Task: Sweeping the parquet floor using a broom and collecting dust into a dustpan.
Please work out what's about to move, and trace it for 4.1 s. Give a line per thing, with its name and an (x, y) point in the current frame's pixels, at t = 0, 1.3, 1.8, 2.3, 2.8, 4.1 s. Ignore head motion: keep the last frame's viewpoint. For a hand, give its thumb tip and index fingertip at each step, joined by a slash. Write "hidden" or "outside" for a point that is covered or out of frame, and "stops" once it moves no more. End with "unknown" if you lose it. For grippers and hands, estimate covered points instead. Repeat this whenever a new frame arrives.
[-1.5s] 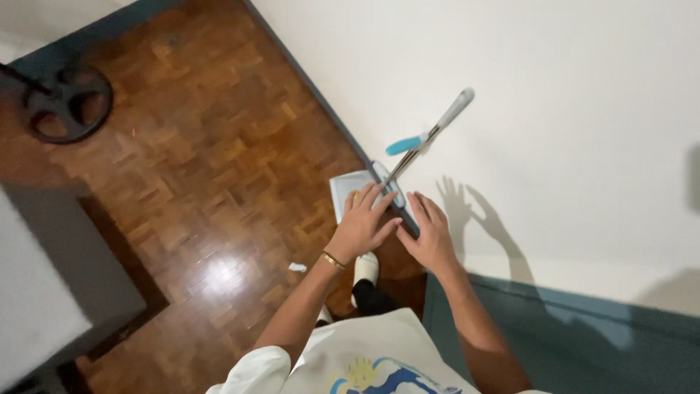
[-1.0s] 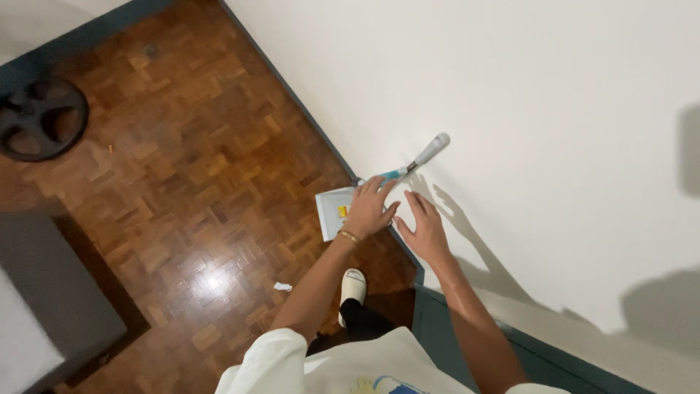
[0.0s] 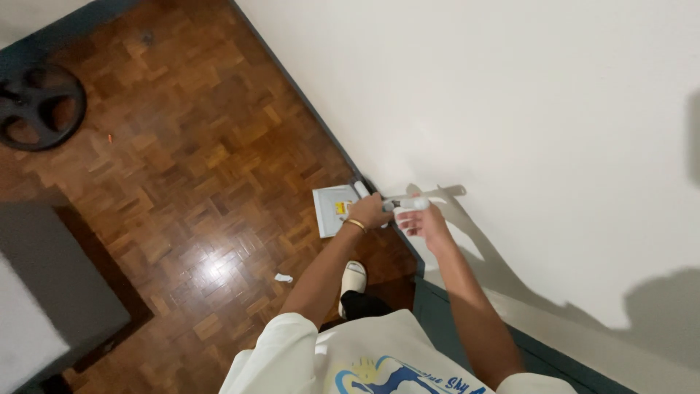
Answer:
broom with metal pole and grey grip: (397, 205) (316, 231) (318, 229) (352, 200) (333, 211) (328, 246)
grey dustpan with long blue-grip handle: (340, 207) (279, 245) (277, 247) (268, 231) (259, 218) (252, 244)
left hand: (394, 215)/(376, 204) (312, 242)/(304, 234) (312, 239)/(303, 234) (247, 221)/(240, 217) (250, 232)/(246, 226) (230, 265)/(216, 267)
right hand: (417, 194)/(407, 203) (285, 231)/(303, 246) (295, 226)/(313, 237) (353, 177)/(355, 186) (315, 212)/(329, 212) (323, 253)/(329, 248)

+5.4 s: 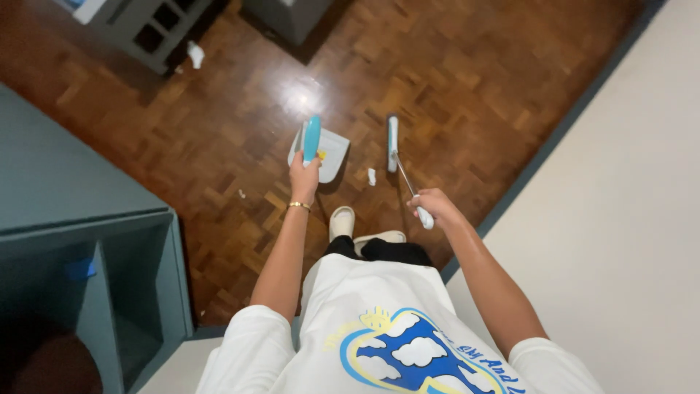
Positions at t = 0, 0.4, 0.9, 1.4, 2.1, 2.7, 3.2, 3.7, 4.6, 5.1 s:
broom with metal pole and grey grip: (406, 178) (364, 165) (354, 158) (329, 166) (254, 265) (216, 316) (205, 330) (227, 310) (223, 304) (208, 325)
grey dustpan with long blue-grip handle: (319, 152) (299, 164) (291, 169) (269, 222) (238, 340) (226, 376) (230, 377) (228, 382) (222, 391) (225, 381)
left hand: (319, 162)/(314, 153) (289, 183)/(285, 175) (299, 193)/(290, 189) (280, 248)/(274, 248) (256, 356)/(257, 358) (251, 383)/(257, 385) (255, 374)/(263, 379) (252, 379)/(259, 380) (246, 381)/(251, 384) (253, 373)/(259, 375)
right hand: (411, 203)/(411, 200) (387, 195)/(387, 179) (384, 177)/(384, 170) (357, 173)/(358, 173) (294, 258)/(291, 252) (260, 296)/(253, 288) (247, 313)/(238, 305) (259, 284)/(258, 276) (256, 282)/(243, 280) (251, 303)/(241, 293)

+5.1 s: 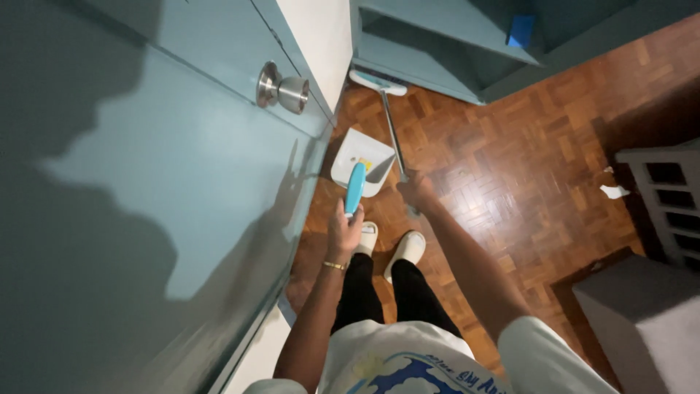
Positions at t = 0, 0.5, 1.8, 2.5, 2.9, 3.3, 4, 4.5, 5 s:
broom with metal pole and grey grip: (392, 129) (393, 164) (398, 165) (393, 191) (409, 198) (452, 173) (399, 204) (456, 205) (504, 226)
grey dustpan with long blue-grip handle: (361, 167) (359, 174) (361, 181) (357, 184) (359, 185) (368, 179) (364, 184) (386, 185) (422, 200)
left hand: (362, 209)/(347, 201) (359, 207)/(345, 197) (358, 214)/(345, 201) (352, 213)/(336, 200) (351, 211)/(338, 198) (359, 203)/(348, 192) (354, 205)/(338, 189) (372, 207)/(366, 190) (402, 221)/(401, 208)
right hand: (396, 187)/(406, 176) (408, 212)/(411, 204) (404, 219)/(409, 205) (406, 234)/(412, 230) (431, 236)/(431, 226) (449, 213)/(449, 213) (408, 241)/(417, 240) (459, 250)/(459, 240) (492, 252)/(489, 249)

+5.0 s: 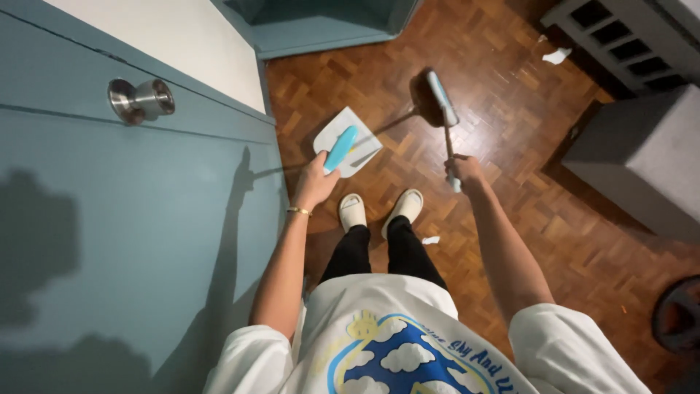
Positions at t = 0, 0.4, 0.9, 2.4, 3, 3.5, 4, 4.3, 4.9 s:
broom with metal pole and grey grip: (447, 134) (404, 158) (400, 162) (382, 153) (383, 113) (370, 150) (436, 97) (474, 73) (441, 97)
grey dustpan with long blue-grip handle: (346, 144) (355, 145) (347, 149) (325, 137) (307, 132) (311, 129) (350, 97) (381, 74) (398, 57)
left hand: (337, 172)/(333, 161) (344, 169)/(340, 162) (339, 168)/(328, 156) (310, 160)/(293, 152) (303, 155)/(284, 146) (307, 146)/(289, 137) (345, 103)/(334, 96) (376, 91)/(362, 83) (390, 73)/(363, 69)
right hand: (447, 162)/(445, 161) (411, 187)/(410, 182) (424, 185)/(419, 180) (396, 183)/(393, 183) (398, 152)/(401, 142) (397, 177)/(394, 179) (448, 134)/(448, 133) (474, 109)/(470, 112) (442, 139)/(446, 148)

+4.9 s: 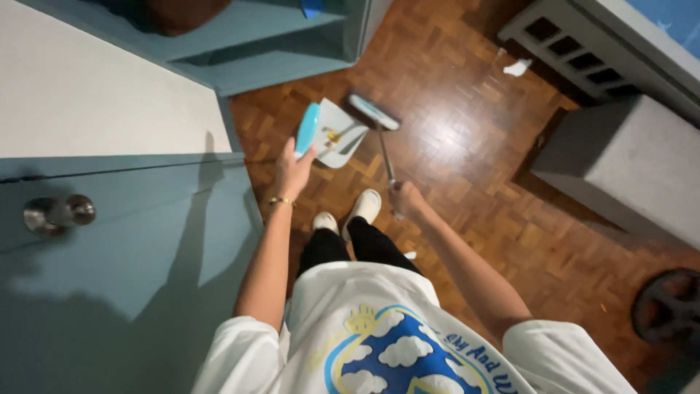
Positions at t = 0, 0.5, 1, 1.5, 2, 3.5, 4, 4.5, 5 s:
broom with metal pole and grey grip: (385, 151) (410, 137) (437, 89) (386, 117) (382, 142) (382, 155) (397, 145) (485, 117) (488, 103)
grey dustpan with long blue-grip handle: (328, 132) (332, 115) (323, 89) (329, 88) (328, 98) (337, 97) (344, 96) (408, 82) (435, 64)
left hand: (319, 151)/(297, 143) (326, 124)/(309, 111) (315, 110)/(308, 101) (325, 105)/(318, 97) (321, 118)/(312, 102) (333, 114)/(330, 108) (339, 114)/(334, 107) (398, 98)/(395, 92) (426, 80)/(420, 76)
right hand: (389, 192)/(395, 198) (434, 167)/(430, 164) (436, 118)/(432, 121) (384, 154)/(385, 162) (405, 171)/(407, 167) (390, 184)/(392, 189) (420, 186)/(420, 183) (487, 153)/(485, 150) (483, 135)/(479, 138)

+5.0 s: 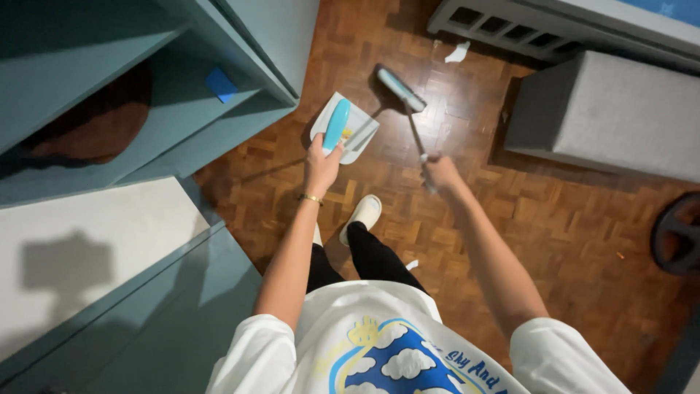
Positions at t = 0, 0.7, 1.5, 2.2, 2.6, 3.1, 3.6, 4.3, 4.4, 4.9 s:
broom with metal pole and grey grip: (416, 131) (398, 160) (391, 30) (391, 48) outside outside outside outside outside outside
grey dustpan with long blue-grip handle: (343, 127) (335, 137) (318, 50) (323, 24) outside outside outside outside stops
left hand: (339, 146)/(334, 142) (333, 147)/(320, 139) (317, 68)/(307, 63) (331, 33)/(321, 33) outside outside outside outside outside outside
right hand: (421, 164)/(420, 166) (431, 184)/(430, 178) (404, 66)/(408, 64) (428, 64)/(430, 65) outside/(449, 0) outside outside (428, 7)/(428, 15) (427, 18)/(427, 25) (444, 2)/(444, 5)

